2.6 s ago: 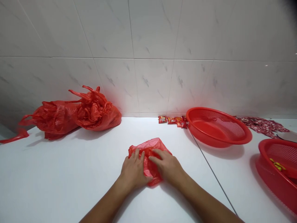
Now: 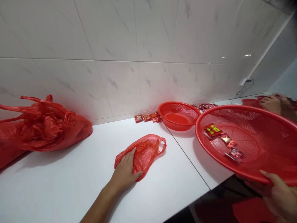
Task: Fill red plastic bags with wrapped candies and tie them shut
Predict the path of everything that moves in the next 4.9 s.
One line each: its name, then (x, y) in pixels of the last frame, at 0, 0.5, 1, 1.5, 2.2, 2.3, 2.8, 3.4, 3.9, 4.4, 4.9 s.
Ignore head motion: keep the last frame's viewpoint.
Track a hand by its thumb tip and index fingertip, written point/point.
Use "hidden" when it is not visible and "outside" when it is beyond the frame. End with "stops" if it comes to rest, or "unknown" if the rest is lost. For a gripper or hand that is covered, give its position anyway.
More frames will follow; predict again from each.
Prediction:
red plastic bag: (142, 155) (141, 172) (146, 169) (144, 167) (145, 162) (145, 161) (144, 162) (133, 160) (135, 143) (129, 143) (137, 144)
large red plastic colander: (251, 144) (167, 123) (149, 121) (151, 126) (228, 137) (228, 139) (209, 132) stops
bunch of red and yellow wrapped candies: (224, 142) (155, 139) (143, 135) (143, 161) (143, 161) (143, 161) (143, 161) (134, 162) (133, 147) hidden hidden
left hand: (139, 171)/(136, 149) (136, 163)/(139, 156) (129, 158)/(124, 149) (128, 155)/(127, 156) (131, 153)/(130, 154) (131, 153)/(130, 154) (127, 155)/(124, 153) (116, 150)/(116, 152) (109, 133)/(105, 127) (94, 120)/(81, 111) (119, 126)/(119, 125)
right hand: (256, 172)/(257, 169) (184, 149)/(186, 150) (167, 143)/(169, 149) (169, 145)/(169, 152) (216, 143)/(215, 144) (216, 142)/(213, 141) (180, 136)/(183, 140) (142, 135)/(149, 139) (151, 114)/(154, 120) (156, 107)/(156, 109) (130, 132)/(131, 119)

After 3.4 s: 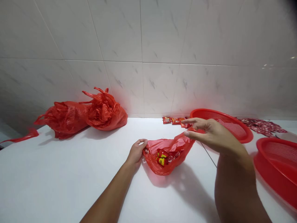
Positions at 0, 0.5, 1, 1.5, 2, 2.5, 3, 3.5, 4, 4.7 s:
red plastic bag: (166, 155) (173, 139) (173, 137) (182, 140) (178, 153) (180, 143) (178, 149) (170, 148) (174, 144) (163, 149)
bunch of red and yellow wrapped candies: (165, 157) (168, 143) hidden hidden hidden hidden hidden hidden hidden hidden
left hand: (149, 140)/(147, 142) (150, 123)/(145, 118) (146, 109)/(138, 99) (166, 119)/(167, 118) (172, 127)/(173, 122) (170, 128)/(170, 121) (173, 131)/(170, 130) (171, 132)/(172, 122) (171, 127)/(171, 126) (153, 134)/(152, 138)
right hand: (184, 133)/(189, 139) (197, 114)/(197, 121) (204, 107)/(202, 109) (176, 128)/(173, 114) (174, 121)/(176, 135) (177, 116)/(172, 130) (177, 115)/(170, 127) (181, 133)/(173, 129) (175, 129)/(169, 130) (175, 139)/(173, 141)

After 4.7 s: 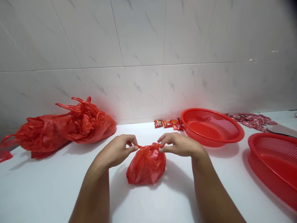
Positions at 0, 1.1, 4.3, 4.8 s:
red plastic bag: (147, 165) (156, 160) hidden hidden
red plastic bag: hidden hidden (79, 110) (60, 87)
left hand: (136, 147)/(135, 152) (158, 153)/(157, 131) (76, 109)/(71, 106) (47, 78)/(47, 76)
right hand: (160, 151)/(159, 153) (163, 131)/(167, 142) (186, 142)/(179, 131) (184, 144)/(177, 131)

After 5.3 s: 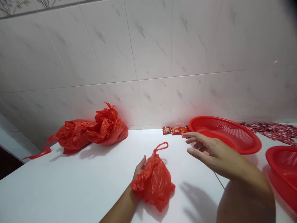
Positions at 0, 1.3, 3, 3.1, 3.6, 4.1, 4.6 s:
red plastic bag: (154, 181) (178, 186) (164, 162) (164, 162) (167, 161) (161, 164) (160, 163)
left hand: (148, 155)/(163, 160) (166, 186)/(178, 184) (154, 173)/(150, 153) (155, 173)/(150, 154) (147, 173)/(149, 152) (163, 185)/(170, 185) (152, 170)/(154, 164)
right hand: (188, 147)/(183, 137) (176, 180)/(182, 147) (181, 164)/(188, 148) (180, 170)/(180, 154) (192, 166)/(186, 155) (177, 160)/(180, 170) (175, 162)/(176, 170)

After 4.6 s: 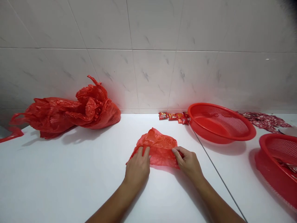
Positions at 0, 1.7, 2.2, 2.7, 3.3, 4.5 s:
red plastic bag: (155, 149) (151, 161) (164, 166) (158, 171) (161, 165) (161, 165)
right hand: (173, 149)/(172, 156) (161, 184)/(152, 183) unknown

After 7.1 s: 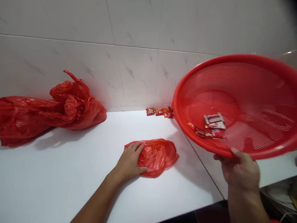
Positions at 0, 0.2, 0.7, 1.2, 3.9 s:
large red plastic colander: (238, 107) (168, 107) (154, 115) hidden (242, 139)
red plastic bag: (153, 157) (149, 154) (147, 157) (146, 154) (145, 155)
bunch of red and white wrapped candies: (211, 127) (168, 126) (153, 132) hidden (145, 154)
left hand: (146, 169)/(146, 144) (143, 164)/(141, 143) (141, 149)/(139, 146) (123, 139)/(122, 134) (122, 149)/(120, 139)
right hand: (230, 150)/(231, 156) (183, 131)/(184, 133) (169, 138)/(167, 136) unknown

